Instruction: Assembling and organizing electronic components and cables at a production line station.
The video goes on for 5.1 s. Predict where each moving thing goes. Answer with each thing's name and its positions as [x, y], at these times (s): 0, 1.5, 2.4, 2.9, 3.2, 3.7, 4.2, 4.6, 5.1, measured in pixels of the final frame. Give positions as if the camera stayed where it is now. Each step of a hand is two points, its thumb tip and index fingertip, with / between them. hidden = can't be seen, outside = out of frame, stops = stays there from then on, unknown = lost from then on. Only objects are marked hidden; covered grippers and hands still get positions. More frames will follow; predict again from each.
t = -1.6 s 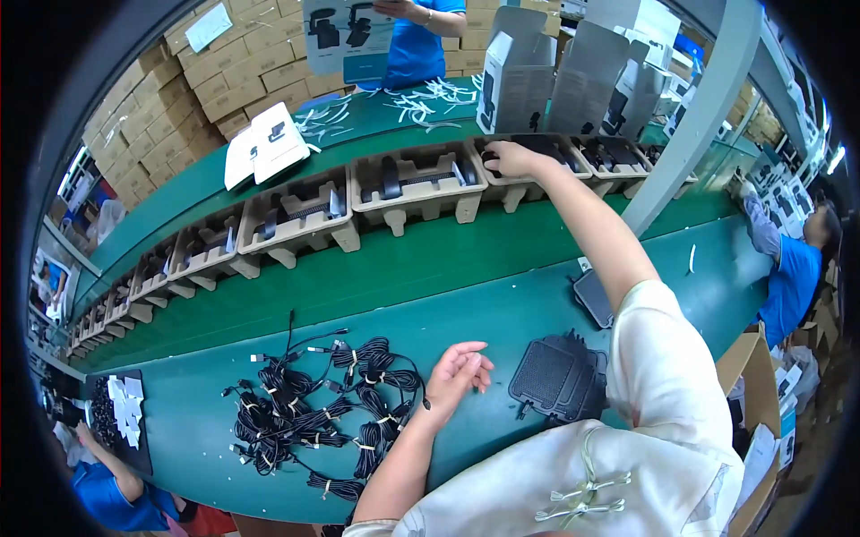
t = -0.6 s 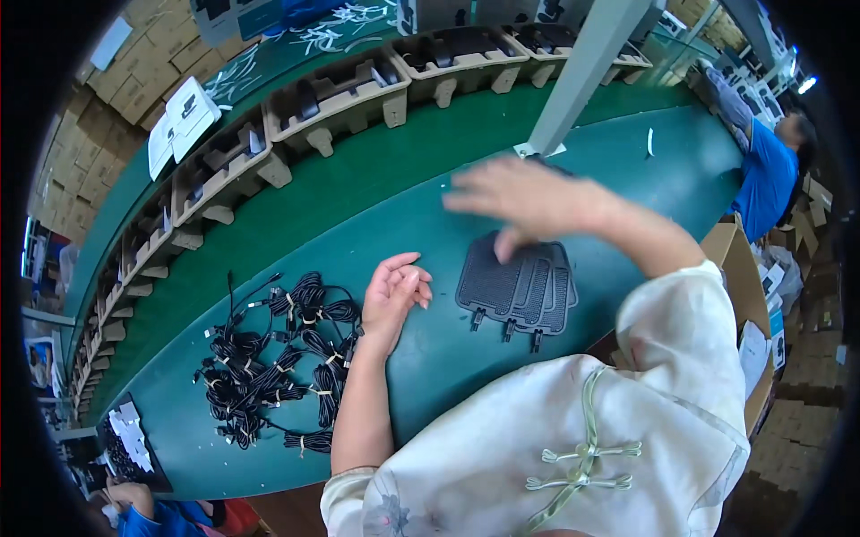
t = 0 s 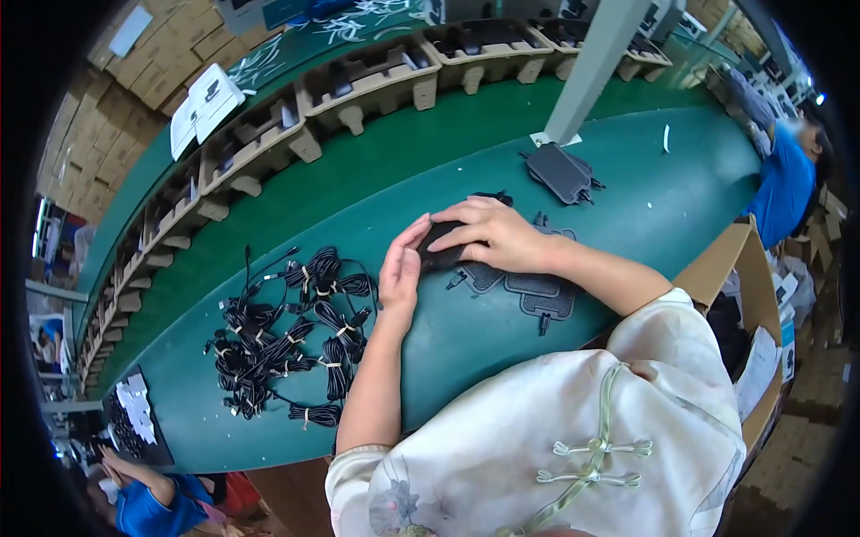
black rectangular panel: [450, 242] [399, 48] hidden hidden hidden hidden hidden hidden hidden
bundled black cable: [317, 271] [317, 271] [301, 289] [357, 192] [389, 225] [411, 231] [418, 251] [399, 208] [401, 45]
left hand: [419, 247]/[419, 222] [410, 247]/[415, 241] [428, 222]/[428, 217] [391, 224]/[395, 212] [392, 224]/[399, 219] [395, 225]/[399, 213] [403, 228]/[405, 225] [396, 226]/[400, 225] [396, 232]/[403, 232]
right hand: [460, 258]/[436, 242] [413, 29]/[423, 33] [322, 284]/[313, 265] [357, 177]/[352, 187] [394, 208]/[383, 205] [434, 215]/[407, 207] [441, 238]/[417, 225] [420, 197]/[398, 186] [382, 35]/[395, 30]

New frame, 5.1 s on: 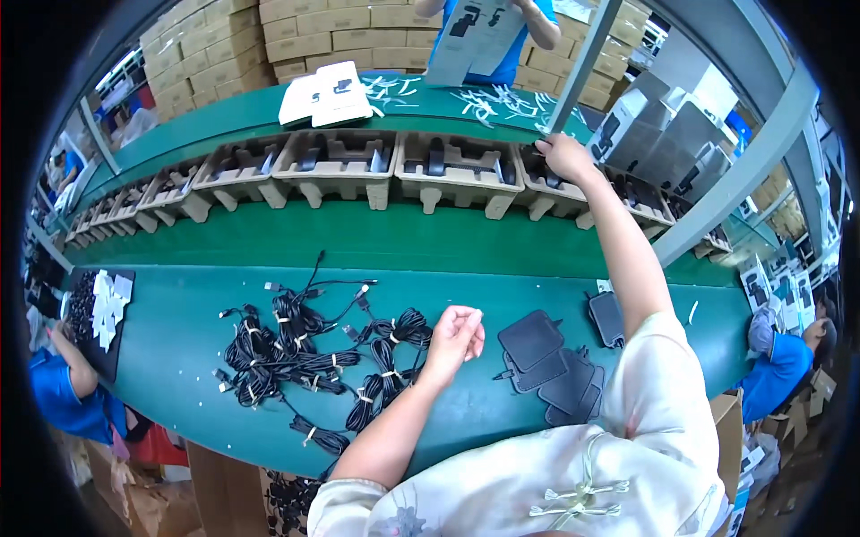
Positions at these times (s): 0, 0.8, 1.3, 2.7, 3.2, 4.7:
black rectangular panel: [531, 337] [531, 337] [531, 337] [527, 337] hidden [595, 284]
left hand: [477, 314]/[479, 316] [474, 316]/[478, 325] [477, 314]/[482, 324] [504, 324]/[505, 295] [584, 349]/[568, 240] [577, 303]/[549, 252]
right hand: [538, 142]/[546, 142] [529, 153]/[534, 154] [538, 152]/[548, 150] [539, 358]/[525, 317] [551, 363]/[549, 324] [609, 279]/[602, 271]

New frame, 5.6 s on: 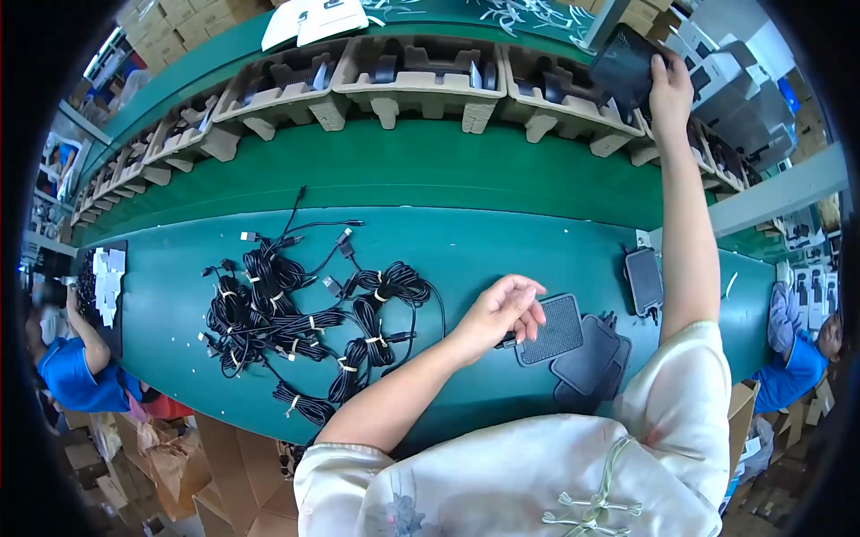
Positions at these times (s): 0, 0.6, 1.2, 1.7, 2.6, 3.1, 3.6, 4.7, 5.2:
black rectangular panel: [623, 67] [625, 83] [628, 94] [630, 103] stops
bundled black cable: [400, 286] [400, 286] [395, 283] [534, 215] [513, 258] [555, 161] [599, 74] hidden hidden
left hand: [530, 288]/[543, 292] [537, 282]/[547, 284] [552, 305]/[556, 314] [522, 266]/[532, 253] [509, 267]/[507, 258] [511, 273]/[504, 254] [497, 272]/[500, 263] [508, 263]/[507, 259] [509, 272]/[511, 265]
right hand: [653, 56]/[656, 47] [608, 76]/[611, 66] [402, 297]/[397, 275] [542, 221]/[539, 209] [522, 277]/[512, 238] [561, 182]/[559, 152] [603, 74]/[610, 78] [569, 85]/[574, 82] [587, 120]/[593, 91]

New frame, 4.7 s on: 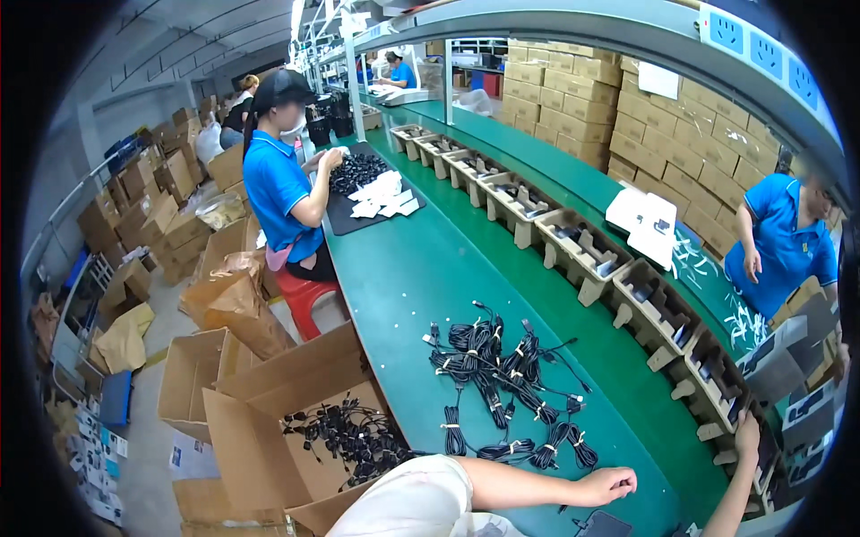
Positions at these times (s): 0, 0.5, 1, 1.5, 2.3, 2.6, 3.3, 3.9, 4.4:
black rectangular panel: [607, 526] [607, 526] [607, 526] [607, 526] [607, 526] [607, 526] [607, 526] [607, 526] [583, 494]
left hand: [628, 489]/[629, 487] [625, 494]/[628, 492] [614, 493]/[620, 491] [609, 483]/[613, 481] [602, 475]/[607, 473] [602, 472]/[606, 472] [595, 464]/[600, 464] stops
right hand: [741, 413]/[745, 412] [731, 443]/[749, 425] [731, 439]/[742, 432] [723, 434]/[730, 438] [730, 429]/[735, 429] [731, 433]/[736, 434] unknown

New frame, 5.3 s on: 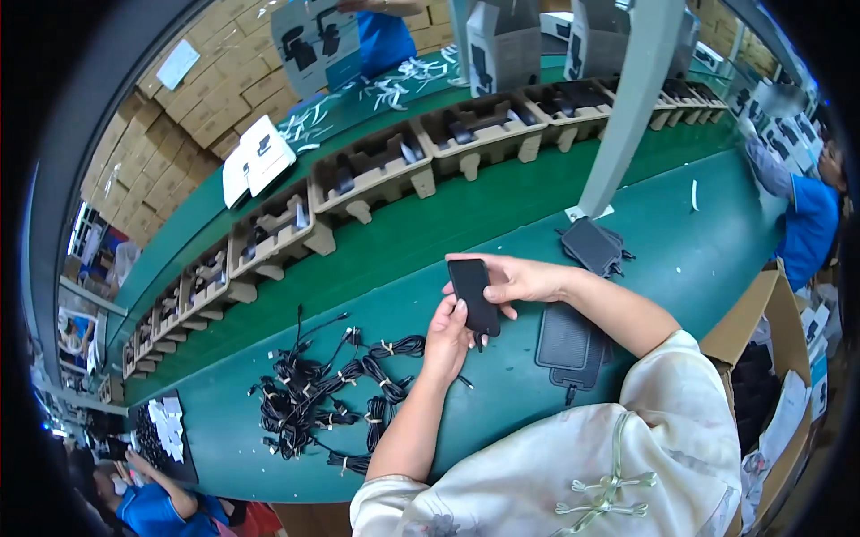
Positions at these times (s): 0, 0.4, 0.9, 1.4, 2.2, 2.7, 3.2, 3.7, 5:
black rectangular panel: [473, 295] [457, 220] [519, 89] [522, 96] hidden hidden hidden hidden hidden
bundled black cable: [399, 348] [399, 348] [399, 348] [399, 348] [434, 271] [475, 241] [495, 232] [476, 263] [505, 103]
left hand: [463, 301]/[471, 292] [457, 303]/[473, 302] [457, 312]/[472, 310] [463, 305]/[475, 303] [491, 299]/[500, 300] [531, 324]/[513, 286] [439, 280]/[455, 276] [463, 284]/[464, 282] [450, 314]/[444, 296]
right hand: [483, 280]/[456, 264] [470, 193]/[474, 200] [528, 66]/[533, 68] [519, 94]/[526, 86] [385, 307]/[383, 294] [430, 265]/[426, 255] [447, 274]/[431, 261] [455, 304]/[443, 290] [483, 100]/[497, 98]

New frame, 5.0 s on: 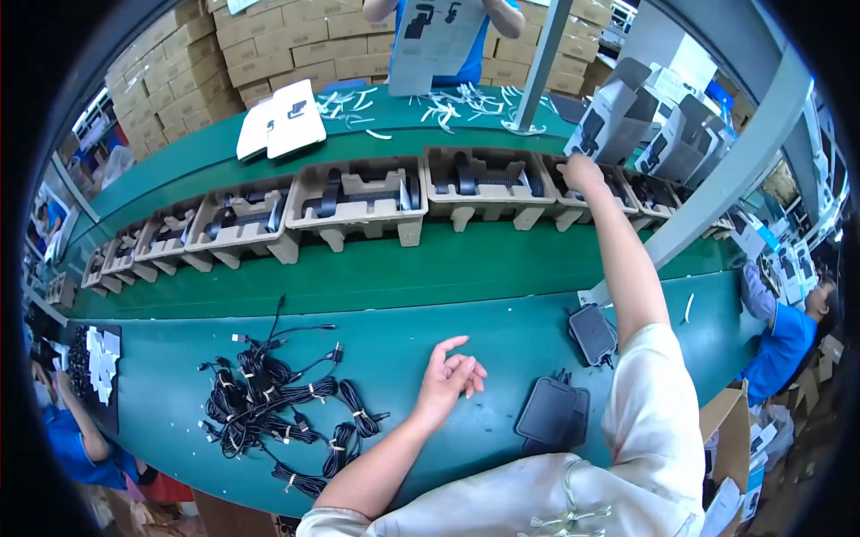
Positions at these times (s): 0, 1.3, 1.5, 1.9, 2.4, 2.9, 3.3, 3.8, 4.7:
black rectangular panel: [591, 333] [570, 335] [572, 324] [561, 319] [547, 204] [537, 130] [514, 153] [519, 164] [519, 164]
bundled black cable: [357, 408] [357, 408] [357, 408] [357, 408] [357, 408] [357, 408] [357, 408] [330, 408] [488, 321]
right hand: [559, 162]/[570, 165] [563, 315]/[577, 298] [565, 337]/[582, 314] [575, 318]/[577, 301] [562, 201]/[567, 188] [550, 126]/[554, 121] [505, 155]/[513, 144] [337, 404]/[358, 381] [493, 299]/[496, 286]

